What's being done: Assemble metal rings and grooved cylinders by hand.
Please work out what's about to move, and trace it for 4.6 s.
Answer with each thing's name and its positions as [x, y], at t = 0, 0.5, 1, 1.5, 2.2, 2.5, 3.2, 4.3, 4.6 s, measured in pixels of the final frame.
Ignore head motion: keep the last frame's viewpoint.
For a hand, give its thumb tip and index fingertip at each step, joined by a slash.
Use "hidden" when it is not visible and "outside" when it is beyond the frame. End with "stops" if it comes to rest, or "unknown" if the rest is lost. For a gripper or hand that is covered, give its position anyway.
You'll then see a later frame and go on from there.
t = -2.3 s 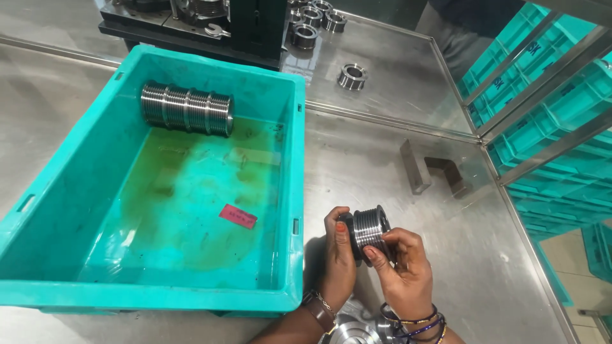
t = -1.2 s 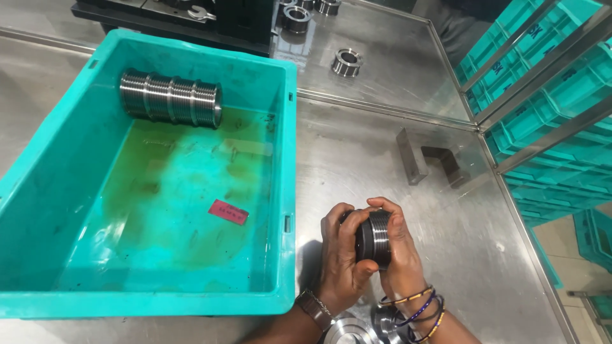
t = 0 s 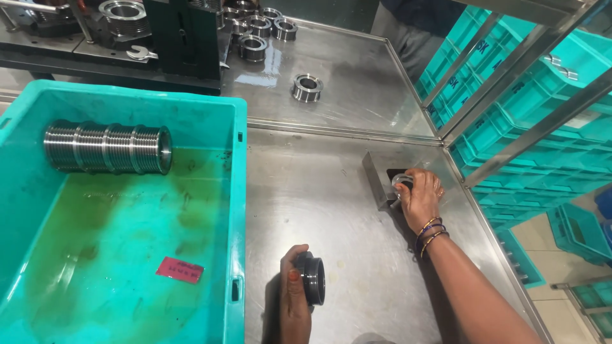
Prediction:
black round plug gauge: [313, 280] [314, 283] [318, 278] [346, 276] [329, 284] [324, 286] [313, 288] [295, 289] [298, 289]
grooved steel pulley: [403, 185] [413, 228] [346, 143] [312, 104] [327, 105] stops
grooved steel pulley: [153, 150] [153, 150] [153, 150] [153, 150] [153, 150] [146, 173] [296, 156] [321, 278] [325, 284]
left hand: [290, 264]/[307, 247] [292, 268]/[309, 252] [299, 264]/[311, 248] [347, 269]/[347, 267] [319, 267]/[322, 255] [316, 267]/[317, 256] [295, 269]/[307, 256] [279, 288]/[298, 256] [281, 292]/[299, 257]
right hand: [396, 185]/[407, 172] [396, 242]/[415, 235] [341, 157]/[348, 149] [297, 98]/[302, 83] [158, 161]/[106, 133] [149, 173]/[101, 160] [280, 158]/[294, 123] [316, 305]/[328, 260] [317, 298]/[314, 270]

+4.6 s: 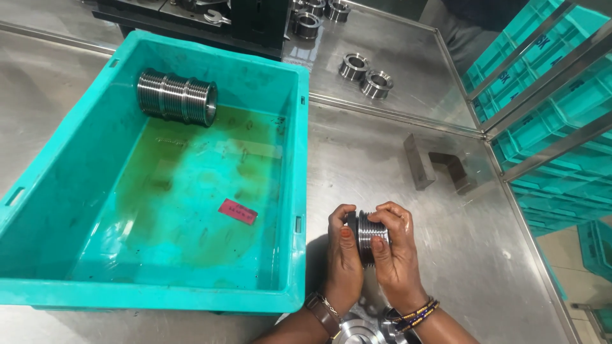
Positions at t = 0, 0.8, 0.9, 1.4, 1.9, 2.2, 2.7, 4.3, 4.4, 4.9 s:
black round plug gauge: [353, 232] [356, 234] [355, 230] [364, 236] [357, 235] [356, 235] [359, 234] [369, 245] [377, 247] [370, 243]
grooved steel pulley: [373, 235] [378, 235] [377, 236] [380, 237] [438, 217] [440, 194] [441, 169] [340, 77] stops
grooved steel pulley: [200, 103] [200, 103] [200, 103] [200, 103] [200, 103] [200, 103] [200, 103] [200, 103] [200, 103] [218, 125]
left hand: [342, 229]/[353, 208] [341, 231]/[351, 206] [346, 235]/[353, 207] [369, 256]/[360, 209] [345, 225]/[350, 210] [341, 219]/[350, 212] [345, 219]/[351, 210] [375, 245]/[371, 240] [372, 239]/[368, 234] [360, 221]/[361, 217]
right hand: [376, 235]/[370, 216] [384, 233]/[378, 216] [381, 234]/[375, 217] [397, 220]/[378, 211] [423, 221]/[448, 194] [427, 201]/[449, 179] [433, 168]/[445, 160] [250, 63]/[237, 42] [225, 97]/[198, 62] [220, 115]/[211, 95]

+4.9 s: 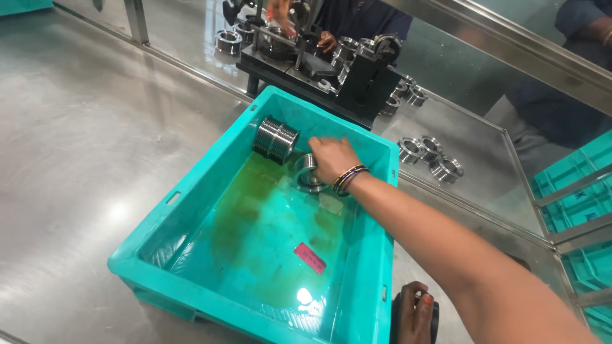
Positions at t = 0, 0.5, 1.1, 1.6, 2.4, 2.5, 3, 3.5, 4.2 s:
grooved steel pulley: [310, 173] [481, 259] [456, 319] [451, 326] [472, 334] [489, 327] [511, 297] [518, 276] [487, 306]
left hand: [426, 294]/[424, 290] [416, 294]/[423, 288] [428, 301]/[428, 290] [429, 309]/[432, 294] [430, 305]/[436, 293] [415, 295]/[428, 288] [423, 290]/[429, 289] [424, 294]/[426, 290] [413, 296]/[419, 292]
right hand: [317, 166]/[316, 149] [500, 243]/[504, 227] [459, 341]/[478, 316] [459, 342]/[468, 302] [470, 337]/[487, 304] [480, 334]/[509, 303] [498, 306]/[524, 300] [497, 291]/[513, 279] [486, 324]/[493, 315]

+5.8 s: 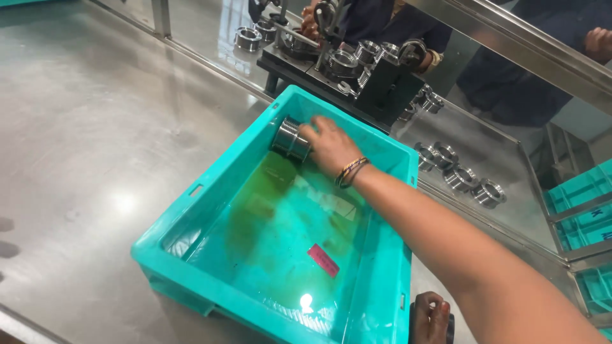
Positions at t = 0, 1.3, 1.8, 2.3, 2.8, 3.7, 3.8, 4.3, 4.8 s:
black round plug gauge: hidden [440, 339] [444, 334] [445, 333] [452, 335] [441, 330] [449, 335] stops
grooved steel pulley: [301, 145] [507, 313] [472, 334] outside outside outside outside [529, 312] [537, 296]
right hand: [315, 153]/[304, 137] [527, 297]/[530, 283] outside/[495, 342] outside/[477, 312] outside/[484, 324] outside/[533, 321] outside/[538, 322] [530, 308]/[546, 298] [507, 306]/[528, 307]

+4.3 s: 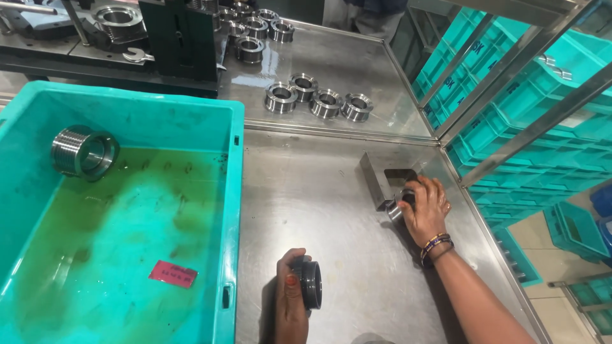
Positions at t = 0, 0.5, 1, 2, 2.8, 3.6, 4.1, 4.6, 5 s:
black round plug gauge: [310, 284] [312, 283] [312, 280] [344, 264] [321, 295] [313, 301] [307, 297] [307, 302] [302, 294]
grooved steel pulley: [399, 204] [403, 185] [364, 200] [303, 109] stops
grooved steel pulley: [84, 153] [84, 153] [84, 153] [84, 153] [281, 172] [356, 283] [334, 287] [336, 294] [376, 261]
left hand: [286, 269]/[304, 250] [289, 270]/[304, 252] [293, 265]/[305, 247] [337, 255]/[331, 251] [307, 272]/[313, 265] [299, 282]/[308, 267] [293, 291]/[304, 263] [299, 322]/[307, 268] [291, 296]/[298, 261]
right hand: [397, 201]/[409, 184] [384, 206]/[401, 198] [366, 218]/[373, 203] [131, 112]/[111, 82] [270, 169]/[272, 147] [355, 313]/[345, 262] [324, 320]/[330, 264] [328, 292]/[328, 267] [359, 285]/[372, 237]

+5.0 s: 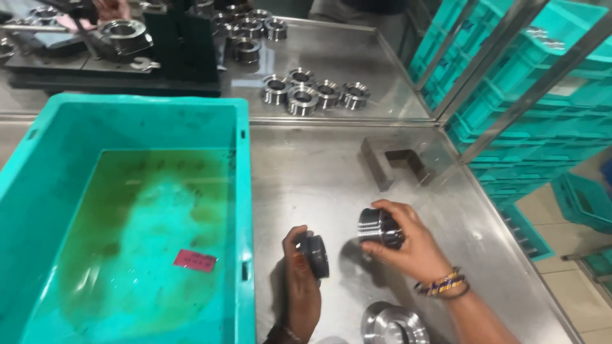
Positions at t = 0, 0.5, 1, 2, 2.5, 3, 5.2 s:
black round plug gauge: [315, 256] [325, 258] [327, 257] [325, 261] [323, 260] [323, 261] hidden
grooved steel pulley: [380, 228] [414, 186] [409, 166] [357, 249] [346, 256] [350, 256] [373, 97]
right hand: [365, 250]/[375, 206] [408, 203]/[420, 189] [396, 189]/[406, 174] [347, 274]/[351, 228] [338, 281]/[341, 233] [342, 286]/[348, 232] [314, 111]/[330, 82]

